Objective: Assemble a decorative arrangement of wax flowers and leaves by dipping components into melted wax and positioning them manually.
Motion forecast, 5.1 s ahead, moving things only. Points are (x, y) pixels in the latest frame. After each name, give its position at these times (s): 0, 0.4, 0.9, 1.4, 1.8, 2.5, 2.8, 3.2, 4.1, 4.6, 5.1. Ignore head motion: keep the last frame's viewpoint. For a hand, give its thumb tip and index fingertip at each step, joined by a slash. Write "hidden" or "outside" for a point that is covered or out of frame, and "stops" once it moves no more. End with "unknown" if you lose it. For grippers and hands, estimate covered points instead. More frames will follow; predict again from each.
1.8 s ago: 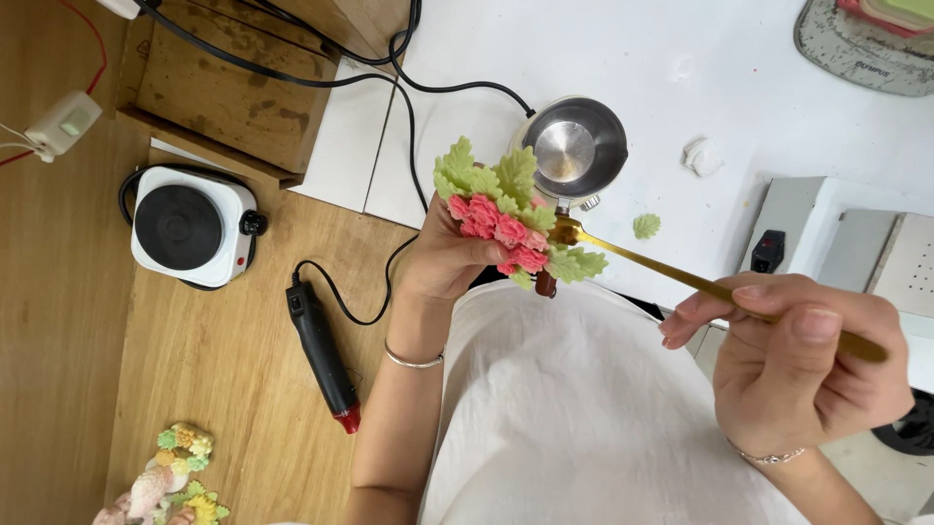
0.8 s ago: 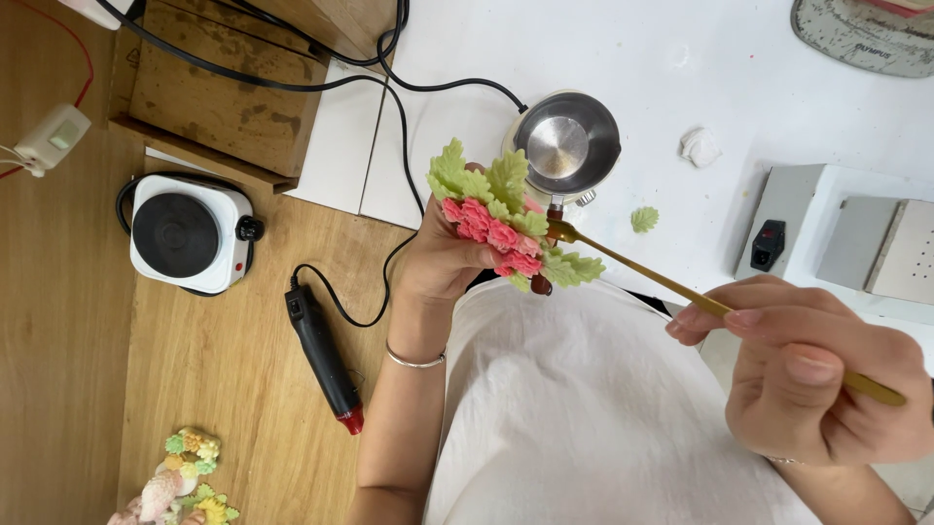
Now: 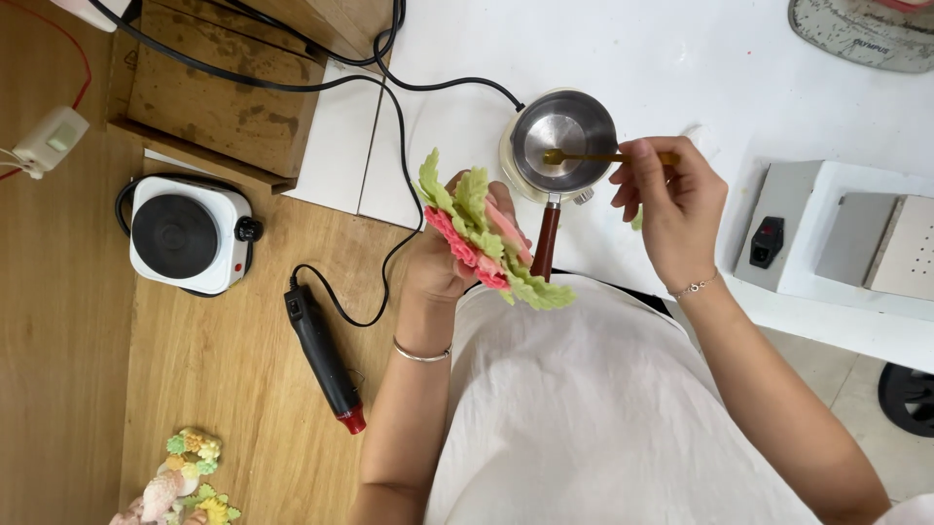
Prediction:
pink wax flower arrangement with green leaves: (479, 238) (476, 235) (450, 259) (473, 209) (418, 137) (463, 129) (420, 158) (428, 189) (656, 193) (673, 195) (671, 196)
long gold spoon: (609, 157) (694, 57) (694, 57) (694, 57) (694, 57) (694, 57) (694, 57) (694, 57) (694, 57) (731, 62) (733, 62)
small steel pot with wooden handle: (563, 141) (563, 141) (571, 149) (692, 49) (646, 39) (645, 34) (645, 34) (645, 34) (659, 74) (687, 66) (687, 66)
cream electric warmer: (547, 155) (547, 155) (547, 155) (547, 155) (547, 155) (547, 155) (547, 155) (532, 145) (526, 121) stops
left hand: (477, 272)/(492, 201) (464, 265)/(497, 203) (427, 280)/(452, 222) (451, 213)/(469, 192) (399, 133)/(421, 119) (434, 127)/(458, 109) (400, 156)/(416, 136) (410, 185)/(423, 168) (666, 196)/(661, 186) (687, 191)/(680, 182) (687, 193)/(674, 184)
right hand: (645, 145)/(630, 153) (720, 164)/(691, 170) (549, 251)/(535, 245) (674, 162)/(655, 157) (657, 130)/(641, 127) (536, 231)/(508, 182) (612, 206)/(610, 168) (569, 198)/(576, 158) (652, 184)/(647, 171) (762, 51)/(770, 50) (758, 42)/(736, 45)

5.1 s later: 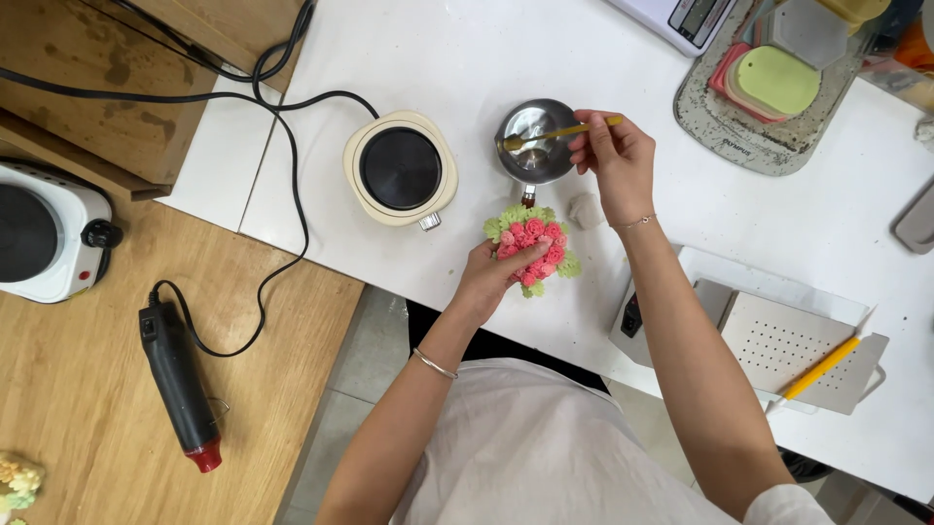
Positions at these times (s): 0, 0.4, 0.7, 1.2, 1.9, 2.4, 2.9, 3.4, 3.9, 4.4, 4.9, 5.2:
pink wax flower arrangement with green leaves: (531, 246) (535, 246) (535, 246) (497, 244) (523, 213) (531, 227) (511, 245) (465, 264) (438, 274) stops
long gold spoon: (562, 133) (588, 153) (597, 155) (612, 155) (489, 128) (489, 128) (489, 128) (489, 128) (489, 128) (487, 130) (517, 141) (524, 132)
white wax tablet: hidden hidden hidden hidden (933, 173) (884, 180) (858, 188) (384, 135) (254, 159) stops
left hand: (541, 245)/(537, 235) (545, 247)/(540, 236) (547, 244)/(541, 231) (505, 241)/(508, 227) (529, 211)/(533, 202) (536, 225)/(534, 215) (531, 248)/(519, 235) (475, 274)/(472, 253) (447, 277)/(453, 257) (447, 271)/(455, 252) (452, 273)/(450, 254) (457, 280)/(442, 261)
right hand: (594, 118)/(579, 117) (626, 138)/(606, 147) (650, 144)/(625, 150) (664, 148)/(640, 151) (835, 193)/(814, 175) (884, 193)/(910, 170) (858, 197)/(882, 192) (439, 113)/(438, 93) (461, 77)/(476, 82) (452, 125)/(454, 126) (476, 138)/(468, 133) (500, 116)/(489, 118)

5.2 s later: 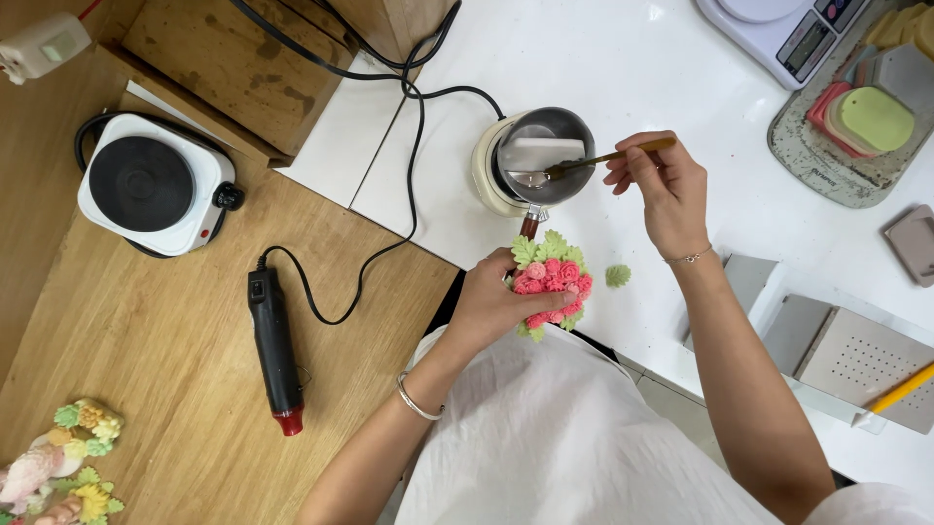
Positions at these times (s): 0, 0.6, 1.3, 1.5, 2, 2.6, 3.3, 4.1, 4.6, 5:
pink wax flower arrangement with green leaves: (550, 283) (544, 280) (524, 276) (480, 271) (464, 207) (498, 197) (509, 201) (495, 208) (489, 210) (474, 209)
long gold spoon: (598, 159) (609, 160) (619, 148) (622, 144) (622, 151) (709, 181) (694, 231) (682, 289) (704, 260) (552, 181)
left hand: (572, 300)/(547, 276) (567, 292)/(546, 274) (533, 277)/(529, 263) (488, 275)/(486, 256) (438, 206)/(468, 188) (476, 197)/(501, 172) (490, 208)/(514, 180) (476, 224)/(496, 176) (470, 229)/(492, 173) (452, 223)/(475, 178)
right hand: (636, 149)/(623, 148) (651, 148)/(635, 147) (659, 139)/(643, 139) (663, 140)/(646, 139) (662, 148)/(646, 148) (793, 189)/(751, 192) (773, 228)/(737, 228) (763, 295)/(733, 282) (772, 264)/(736, 256) (600, 178)/(599, 164)

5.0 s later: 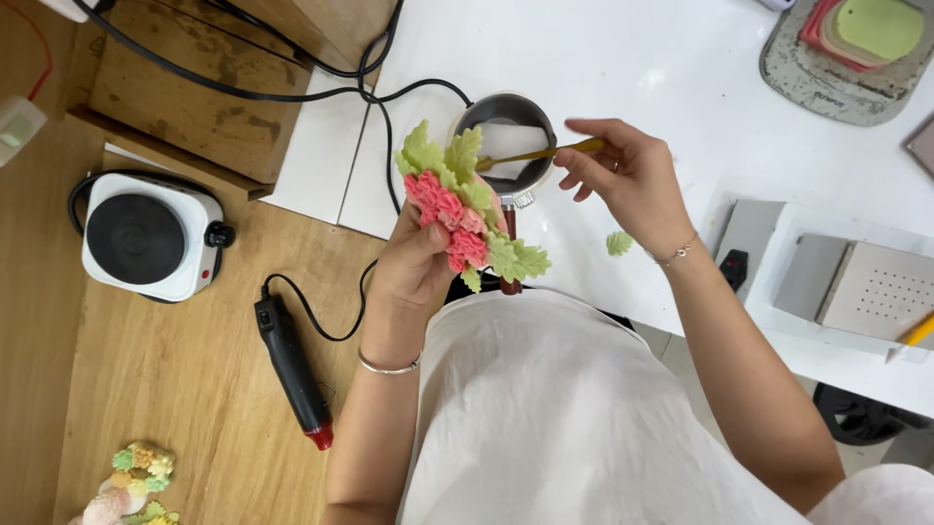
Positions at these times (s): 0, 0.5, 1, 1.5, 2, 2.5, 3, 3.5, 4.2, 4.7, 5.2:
pink wax flower arrangement with green leaves: (458, 207) (507, 218) (572, 173) (699, 178) (761, 197) (794, 208) (802, 210) (796, 206) (781, 142) (766, 136) (755, 183)
long gold spoon: (537, 155) (561, 145) stops
green wax leaf: (619, 244) (617, 234) (673, 176) (779, 182) (866, 205) (897, 213) (887, 223) (878, 217) (881, 97) (869, 79) (858, 171)
left hand: (437, 227)/(455, 173) (486, 236)/(503, 182) (580, 198)/(576, 163) (699, 193)/(691, 172) (770, 207)/(751, 189) (808, 219)/(783, 197) (813, 229)/(793, 210) (807, 226)/(793, 206) (755, 128)/(789, 110) (721, 125)/(787, 108) (745, 192)/(739, 170)
right hand: (583, 143)/(580, 127) (609, 241)/(628, 227) (699, 178)/(700, 153) (791, 196)/(799, 182) (867, 217)/(880, 201) (910, 224)/(923, 215) (897, 236)/(906, 223) (883, 233)/(886, 209) (806, 232)/(845, 195) (781, 232)/(813, 222) outside

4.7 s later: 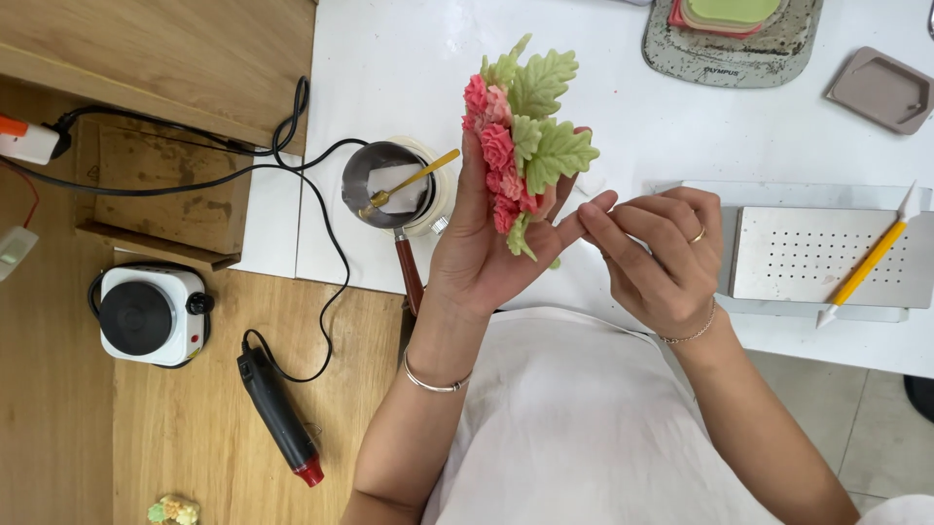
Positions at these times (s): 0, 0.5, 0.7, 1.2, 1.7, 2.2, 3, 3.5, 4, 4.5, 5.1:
pink wax flower arrangement with green leaves: (518, 143) (532, 185) (535, 197) (527, 200) (527, 218) (486, 280) (393, 331) (370, 333) (362, 332) (316, 331) (316, 320)
long gold spoon: (413, 178) (413, 178) (413, 178) (413, 178) (413, 178) (413, 178) (413, 178) (413, 178) (413, 178) (413, 178) (423, 200)
green wax leaf: (543, 82) (597, 158) (597, 180) (590, 179) (604, 208) (574, 287) (466, 335) (448, 335) (443, 324) (373, 304) (370, 296)
left hand: (463, 144)/(537, 113) (512, 196)/(527, 174) (525, 215)/(534, 187) (528, 220)/(530, 193) (536, 250)/(533, 199) (498, 305)/(491, 251) (396, 326)/(394, 303) (375, 332)/(376, 308) (361, 323)/(364, 311) (326, 335)/(318, 311) (319, 316)/(319, 299)
right hand: (588, 222)/(585, 211) (682, 148)/(653, 126) (631, 180)/(603, 148) (603, 197)/(589, 173) (612, 224)/(590, 183) (591, 336)/(560, 230) (502, 340)/(481, 316) (484, 336)/(474, 314) (485, 330)/(466, 280) (461, 156)/(472, 122) (444, 196)/(445, 197)

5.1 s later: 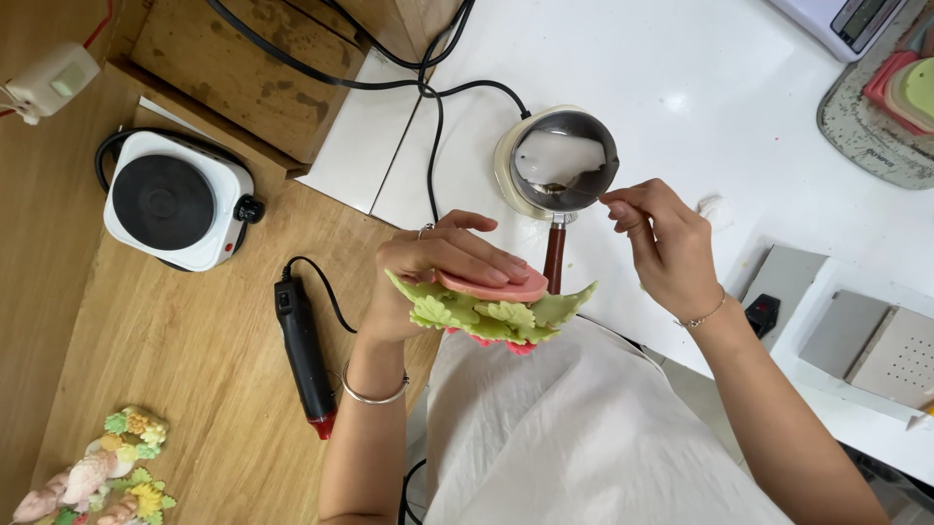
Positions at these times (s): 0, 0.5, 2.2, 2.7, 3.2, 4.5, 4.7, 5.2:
pink wax flower arrangement with green leaves: (486, 308) (489, 308) (594, 269) (611, 280) (581, 218) (594, 226) stops
long gold spoon: (591, 195) (631, 170) hidden hidden (808, 143) hidden hidden hidden
green wax leaf: (566, 305) (570, 307) (691, 299) (709, 313) (669, 212) (672, 219) (677, 223) (678, 229)
left hand: (496, 305)/(491, 283) (502, 309)/(495, 287) (600, 298)/(610, 255) (610, 307)/(623, 267) (590, 262)/(589, 189) (596, 251)/(596, 218) (600, 253)/(600, 221) (602, 262)/(602, 227)
right hand: (618, 201)/(611, 200) (667, 147)/(653, 164) unknown

